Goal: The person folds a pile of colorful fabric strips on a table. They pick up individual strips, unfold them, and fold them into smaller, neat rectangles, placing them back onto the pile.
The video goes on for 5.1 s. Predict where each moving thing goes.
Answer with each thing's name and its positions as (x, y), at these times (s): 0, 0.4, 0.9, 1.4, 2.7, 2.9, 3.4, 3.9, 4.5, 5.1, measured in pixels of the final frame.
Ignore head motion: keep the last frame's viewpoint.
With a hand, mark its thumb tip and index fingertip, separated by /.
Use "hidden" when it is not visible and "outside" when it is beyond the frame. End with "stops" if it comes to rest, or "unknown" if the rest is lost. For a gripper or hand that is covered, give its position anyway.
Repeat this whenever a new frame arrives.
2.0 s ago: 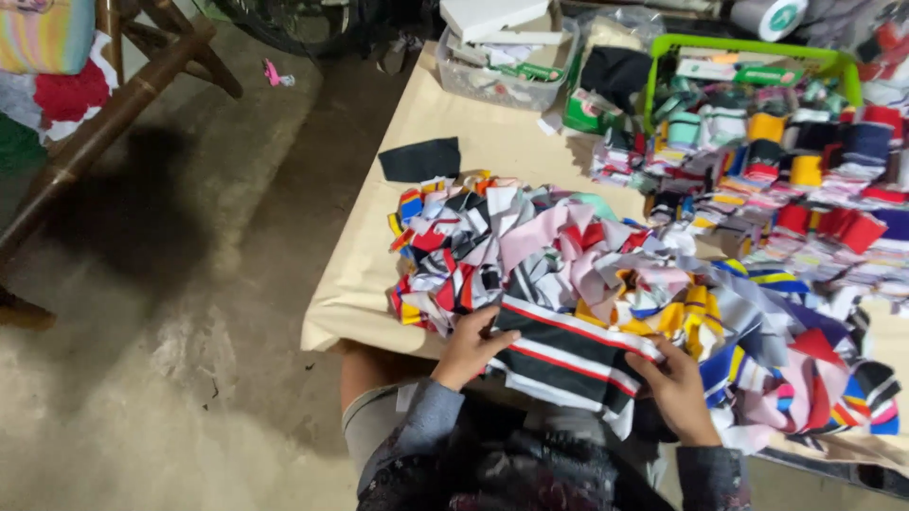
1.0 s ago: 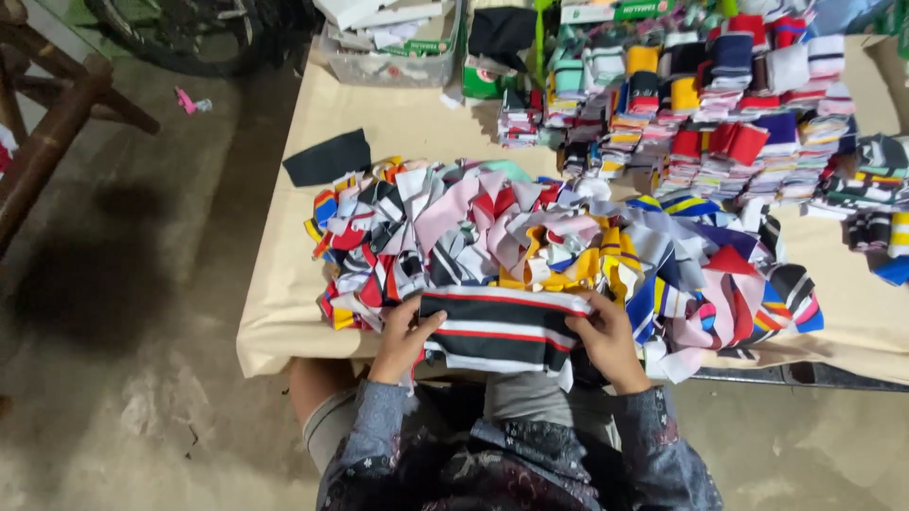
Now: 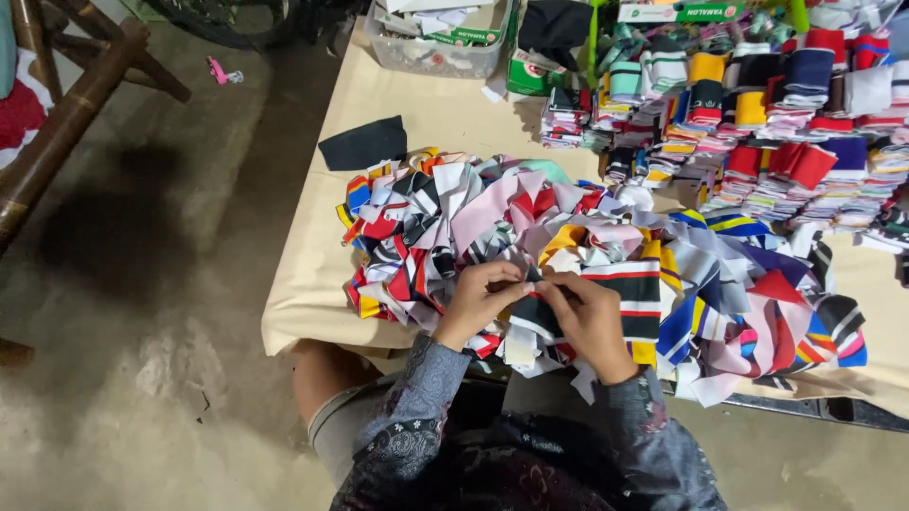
black fabric strip with red and white stripes: (596, 298) (602, 296) (595, 290) (589, 309) (579, 272) (605, 265) (606, 256) (608, 262) (562, 269) (548, 116)
left hand: (532, 286)/(526, 276) (553, 286)/(549, 278) (543, 270)/(539, 267) (553, 320)/(561, 311) (503, 250)/(509, 242) (519, 247)/(525, 240) (516, 238)/(517, 252) (523, 250)/(516, 253) (523, 251)/(516, 254) (518, 245)/(520, 245)
right hand: (539, 282)/(542, 281) (553, 300)/(560, 285) (577, 299)/(578, 295) (588, 333)/(575, 268) (675, 281)/(670, 270) (708, 246)/(711, 264) (693, 217)/(694, 226) (709, 228)/(699, 236) (578, 274)/(589, 250) (551, 146)/(555, 126)

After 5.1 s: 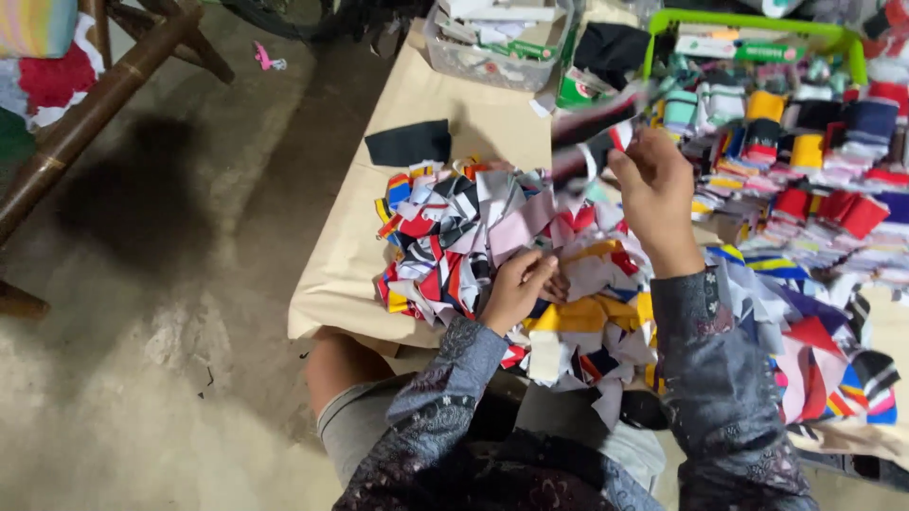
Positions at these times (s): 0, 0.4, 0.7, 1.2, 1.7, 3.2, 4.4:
black fabric strip with red and white stripes: (596, 136) (540, 127) (540, 127) (540, 127) (540, 127) (586, 231) (569, 345)
left hand: (560, 261)/(560, 261) (570, 268)/(569, 277) (575, 273)/(576, 282) (569, 268)/(571, 282) (572, 159)/(572, 157) (598, 344)/(596, 349) (564, 333)/(564, 287)
right hand: (610, 166)/(616, 147) (604, 256)/(614, 231) (641, 301)/(666, 280) (642, 298)/(656, 300) (643, 299)/(655, 299) (656, 296)/(675, 282) (599, 366)/(591, 355)

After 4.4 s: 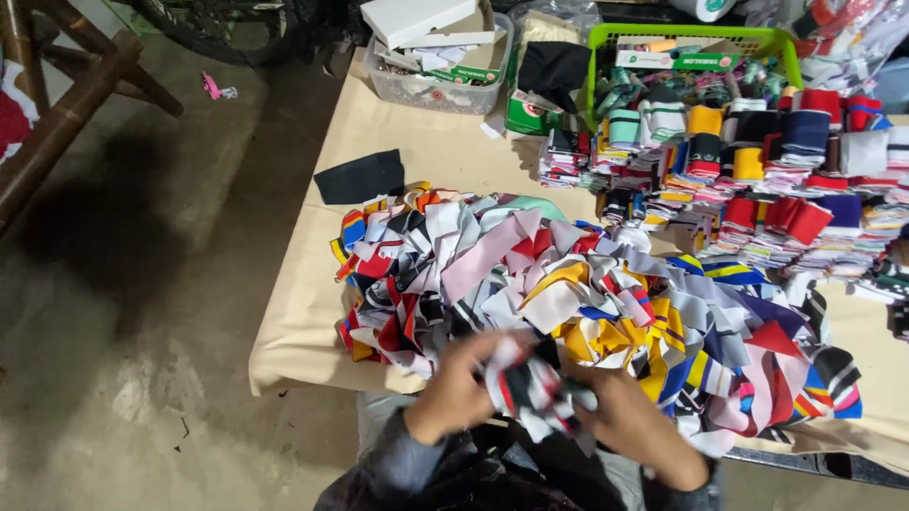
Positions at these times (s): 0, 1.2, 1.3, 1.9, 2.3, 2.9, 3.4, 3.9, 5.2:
black fabric strip with red and white stripes: (533, 390) (478, 143) stops
orange and pale pink fabric strip: (412, 221) (412, 221) (412, 221) (456, 216) (631, 310) (555, 329) (540, 326) (537, 328) (558, 322)
yellow fabric strip with thin dark stripes: hidden hidden hidden (385, 209) (500, 238) (537, 244) stops
left hand: (524, 382)/(520, 334) (486, 331)/(477, 288) (465, 291)/(465, 275) (450, 226)/(440, 217) (565, 290)/(564, 269) (529, 264)/(537, 253) (548, 277)/(542, 263) (536, 257)/(524, 292) (528, 263)/(528, 264)
right hand: (566, 406)/(557, 394) (624, 329)/(631, 318) (620, 327)/(630, 316) (623, 325)/(629, 315) (626, 328)/(629, 317) (628, 327)/(635, 317) (572, 311)/(583, 291) (562, 305)/(555, 310) (559, 310)/(554, 300)

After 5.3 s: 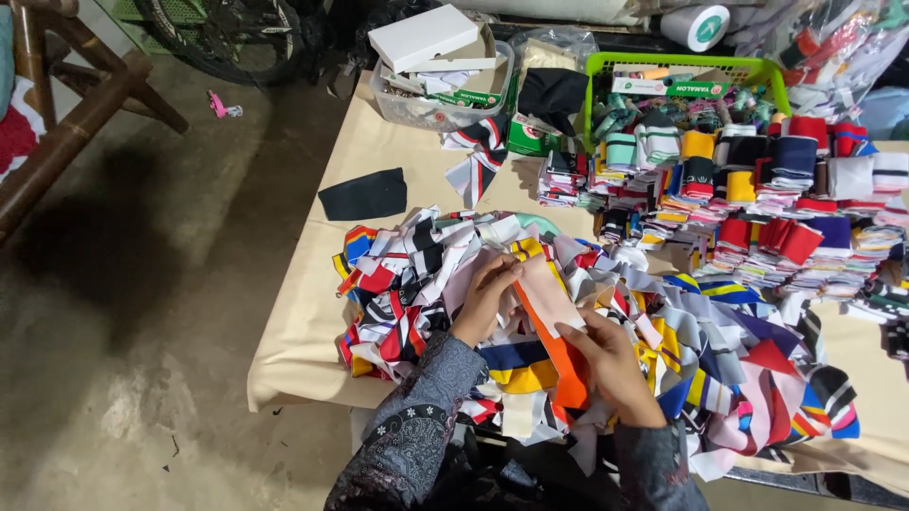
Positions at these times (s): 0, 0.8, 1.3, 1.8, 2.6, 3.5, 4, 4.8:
orange and pale pink fabric strip: (554, 324) (581, 332) (542, 305) (547, 301) (540, 297) (550, 302) (552, 305) (558, 304)
left hand: (525, 273)/(522, 277) (531, 278)/(537, 275) (551, 295)/(553, 278) (542, 290)/(541, 284) (528, 283)/(535, 281) (542, 289)/(543, 285) (541, 290)/(540, 287) (539, 297)/(542, 282)
right hand: (568, 329)/(560, 322) (613, 330)/(618, 309) (551, 290)/(548, 287) (560, 293)/(558, 283) (556, 299)/(557, 291) (564, 295)/(563, 280) (559, 291)/(559, 278) (574, 287)/(565, 280)

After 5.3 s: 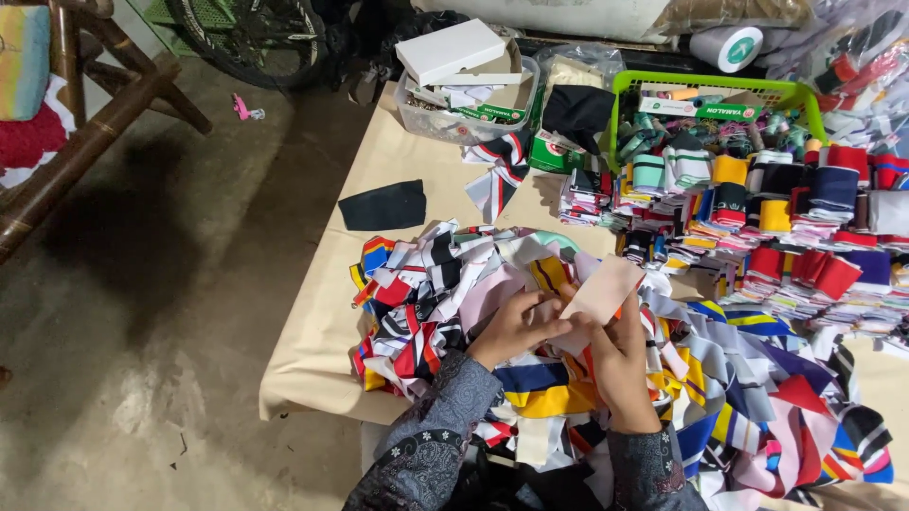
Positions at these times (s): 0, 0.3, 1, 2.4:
orange and pale pink fabric strip: (594, 305) (589, 302) (567, 303) (569, 323)
right hand: (583, 315)/(622, 260) (599, 329)/(623, 283) (562, 315)/(557, 299) (564, 323)/(564, 315)

